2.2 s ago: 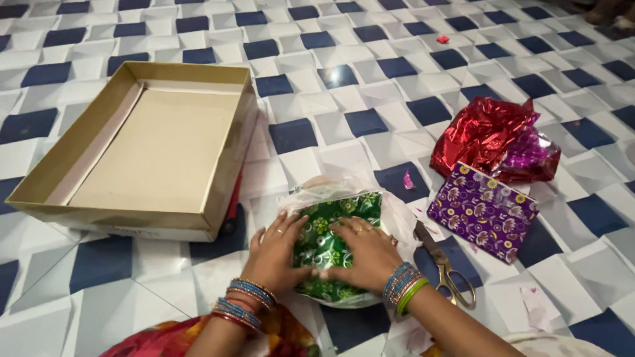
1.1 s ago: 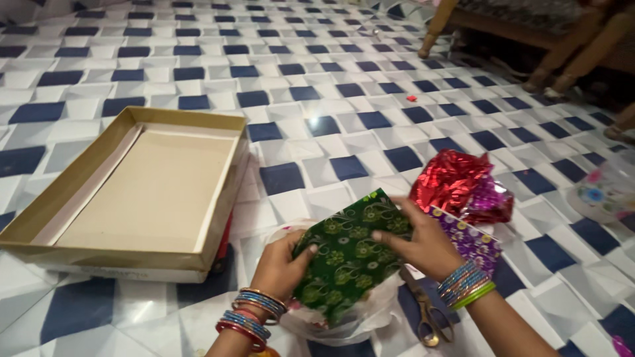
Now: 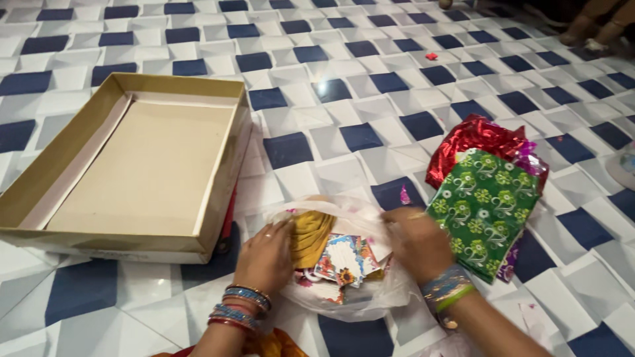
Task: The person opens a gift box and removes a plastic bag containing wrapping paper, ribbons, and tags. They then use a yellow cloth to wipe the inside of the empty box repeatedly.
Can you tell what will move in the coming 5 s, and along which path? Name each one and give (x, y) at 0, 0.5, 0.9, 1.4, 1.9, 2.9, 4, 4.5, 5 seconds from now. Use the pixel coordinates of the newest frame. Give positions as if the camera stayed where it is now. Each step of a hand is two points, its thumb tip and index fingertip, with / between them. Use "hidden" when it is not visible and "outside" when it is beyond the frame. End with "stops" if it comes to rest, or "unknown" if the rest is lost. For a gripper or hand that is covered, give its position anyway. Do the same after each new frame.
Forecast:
white plastic bag: (342, 258) (334, 269) (334, 269) (334, 269) (334, 269) (324, 256) (328, 257) (324, 257) (323, 252)
yellow cloth: (311, 236) (304, 243) (291, 240) (332, 208) (371, 204) (450, 212) stops
small red floral paper scrap: hidden hidden hidden (303, 187) (376, 142) (412, 186) stops
blue gift tag with sunflower: (342, 260) (342, 260) (342, 260) (342, 260) (342, 260) (342, 260) (342, 260) (353, 222) (358, 169)
left hand: (286, 247)/(290, 221) (281, 265)/(292, 220) (285, 262)/(287, 219) (320, 244)/(299, 214) (337, 232)/(332, 193) (281, 259)/(287, 245) (297, 244)/(299, 215) stops
right hand: (391, 227)/(387, 218) (326, 232)/(326, 226) (303, 245)/(297, 227) (362, 208)/(355, 201) (386, 196)/(381, 190) (383, 238)/(383, 226) (380, 207)/(384, 202) (370, 220)/(372, 209) (389, 188)/(399, 179)

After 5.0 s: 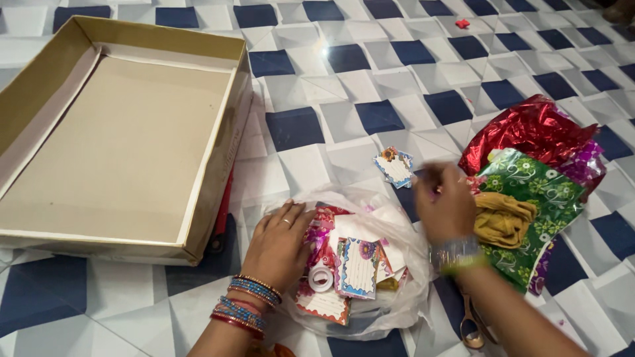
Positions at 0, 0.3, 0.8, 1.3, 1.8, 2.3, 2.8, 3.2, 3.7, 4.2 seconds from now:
blue gift tag with purple flower: (358, 268) (355, 265) (401, 190) (404, 175) (404, 175) (404, 175) (404, 175) (404, 175) hidden hidden
purple-bordered gift tag: hidden hidden (357, 286) (357, 286) (357, 286) (373, 177) (385, 173) stops
purple-bordered gift tag: hidden hidden (379, 289) (379, 289) (379, 289) (379, 289) (349, 295) (386, 221) (410, 170) (410, 170)
large white paper piece: (362, 236) (362, 236) (362, 236) (362, 236) (362, 236) (362, 236) (362, 236) (362, 236) (362, 236) (365, 255)
left hand: (310, 242)/(313, 209) (332, 269)/(337, 240) (333, 263)/(331, 229) (326, 259)/(323, 230) (322, 259)/(317, 228) (321, 258)/(321, 227) (316, 252)/(318, 227) (311, 245)/(316, 225) (316, 243)/(323, 214) (319, 257)/(323, 217)
right hand: (416, 182)/(428, 173) (359, 269)/(369, 238) (423, 187)/(427, 185) (384, 239)/(382, 225) (356, 266)/(362, 237) (398, 168)/(398, 168) (366, 286)/(366, 258) (394, 234)/(395, 224) (405, 202)/(410, 195) (387, 239)/(402, 205)

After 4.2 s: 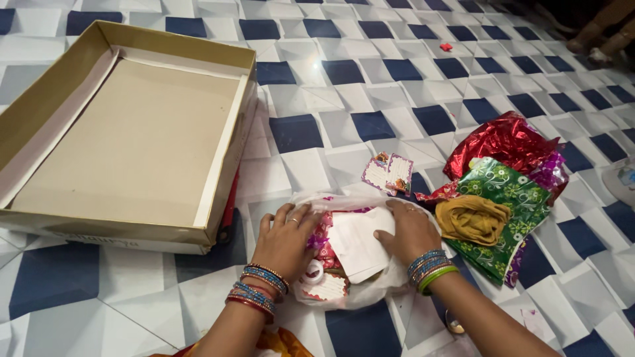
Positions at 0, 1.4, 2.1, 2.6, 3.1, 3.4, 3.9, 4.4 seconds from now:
large white paper piece: (359, 243) (389, 157) stops
red-bordered gift tag: hidden (364, 198) (406, 147) stops
green-bordered gift tag: hidden (354, 229) (354, 229) (365, 200) (406, 157) stops
purple and white paper scrap: hidden (365, 243) (365, 243) (365, 243) (365, 243) (357, 235) (414, 150) (421, 175)
left hand: (314, 251)/(318, 214) (316, 258)/(315, 215) (315, 257)/(314, 213) (315, 256)/(310, 210) (318, 259)/(310, 208) (317, 255)/(306, 208) stops
right hand: (377, 235)/(392, 205) (361, 212)/(364, 196) (381, 195)/(380, 187) (372, 208)/(375, 202) (399, 176)/(402, 171) (347, 244)/(357, 213) (418, 148)/(432, 144) (386, 218)/(391, 212)

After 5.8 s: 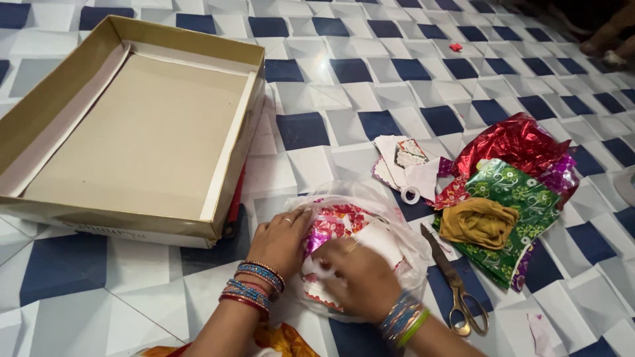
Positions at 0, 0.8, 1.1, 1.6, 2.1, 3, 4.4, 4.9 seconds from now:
white paper card: (379, 243) (365, 241) (366, 243) (420, 183) (417, 183) hidden hidden hidden
white tape ring: (322, 266) (413, 196) (413, 196) hidden hidden hidden hidden hidden
narrow red and white paper scrap: hidden hidden hidden (366, 250) (358, 242) (394, 198) (413, 193) (413, 193)
grey tape roll: (377, 224) (377, 224) (377, 224) (377, 224) (377, 224) (377, 224) (327, 247) (391, 178)
left hand: (301, 239)/(308, 208) (305, 240)/(305, 208) (305, 244)/(309, 208) (308, 245)/(309, 207) (304, 244)/(306, 207) (306, 246)/(307, 210) (310, 254)/(308, 206) (309, 253)/(307, 207)
right hand: (325, 274)/(322, 256) (366, 255)/(371, 226) (368, 259)/(376, 223) (403, 196)/(425, 183) (351, 250)/(362, 212) (395, 204)/(397, 190) (334, 261)/(334, 227) (379, 192)/(401, 173)

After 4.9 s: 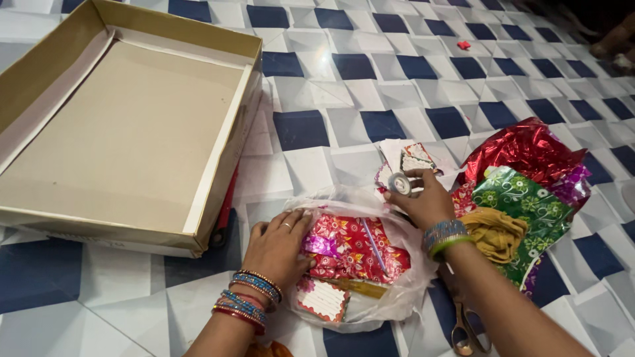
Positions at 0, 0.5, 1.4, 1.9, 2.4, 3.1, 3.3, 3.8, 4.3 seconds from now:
red floral wrapping paper: (354, 248) (354, 248) (354, 248) (354, 248) (354, 248) (354, 248) (354, 248) (354, 248) (367, 222)
orange-bordered gift tag: (321, 299) (321, 299) (321, 299) (321, 299) (321, 299) (330, 270) (371, 229) hidden hidden
thin purple pen: (373, 245) (371, 235) (397, 190) stops
yellow-handled screwdriver: (357, 288) (357, 288) (357, 288) (389, 225) (411, 183) (413, 190) stops
left hand: (310, 262)/(309, 212) (310, 262)/(310, 212) (301, 260)/(305, 209) (283, 252)/(300, 213) (293, 256)/(304, 209) (279, 276)/(315, 232) (278, 275)/(314, 227) (283, 269)/(314, 217) (288, 266)/(307, 211)
right hand: (386, 197)/(409, 178) (369, 245)/(381, 223) (367, 263)/(371, 249) (415, 250)/(409, 236) (414, 189)/(420, 180) (342, 273)/(344, 262) (381, 232)/(378, 225) (412, 193)/(419, 179) (398, 240)/(391, 222)

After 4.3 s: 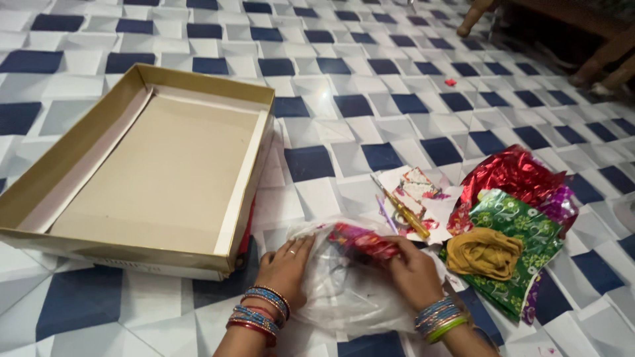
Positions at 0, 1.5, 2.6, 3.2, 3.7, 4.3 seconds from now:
white plastic bag: (352, 280) (347, 253) (404, 252) (377, 260) (384, 268) (374, 265)
red floral wrapping paper: (364, 242) (401, 180) stops
left hand: (294, 286)/(310, 234) (358, 275)/(353, 262) (365, 253)/(342, 228) (371, 302)/(370, 284) (370, 305)/(361, 240) (365, 300)/(355, 244)
right hand: (395, 260)/(387, 243) (346, 304)/(357, 252) (454, 267)/(479, 242) (391, 290)/(390, 277) (418, 228)/(426, 218) (395, 237)/(404, 217)

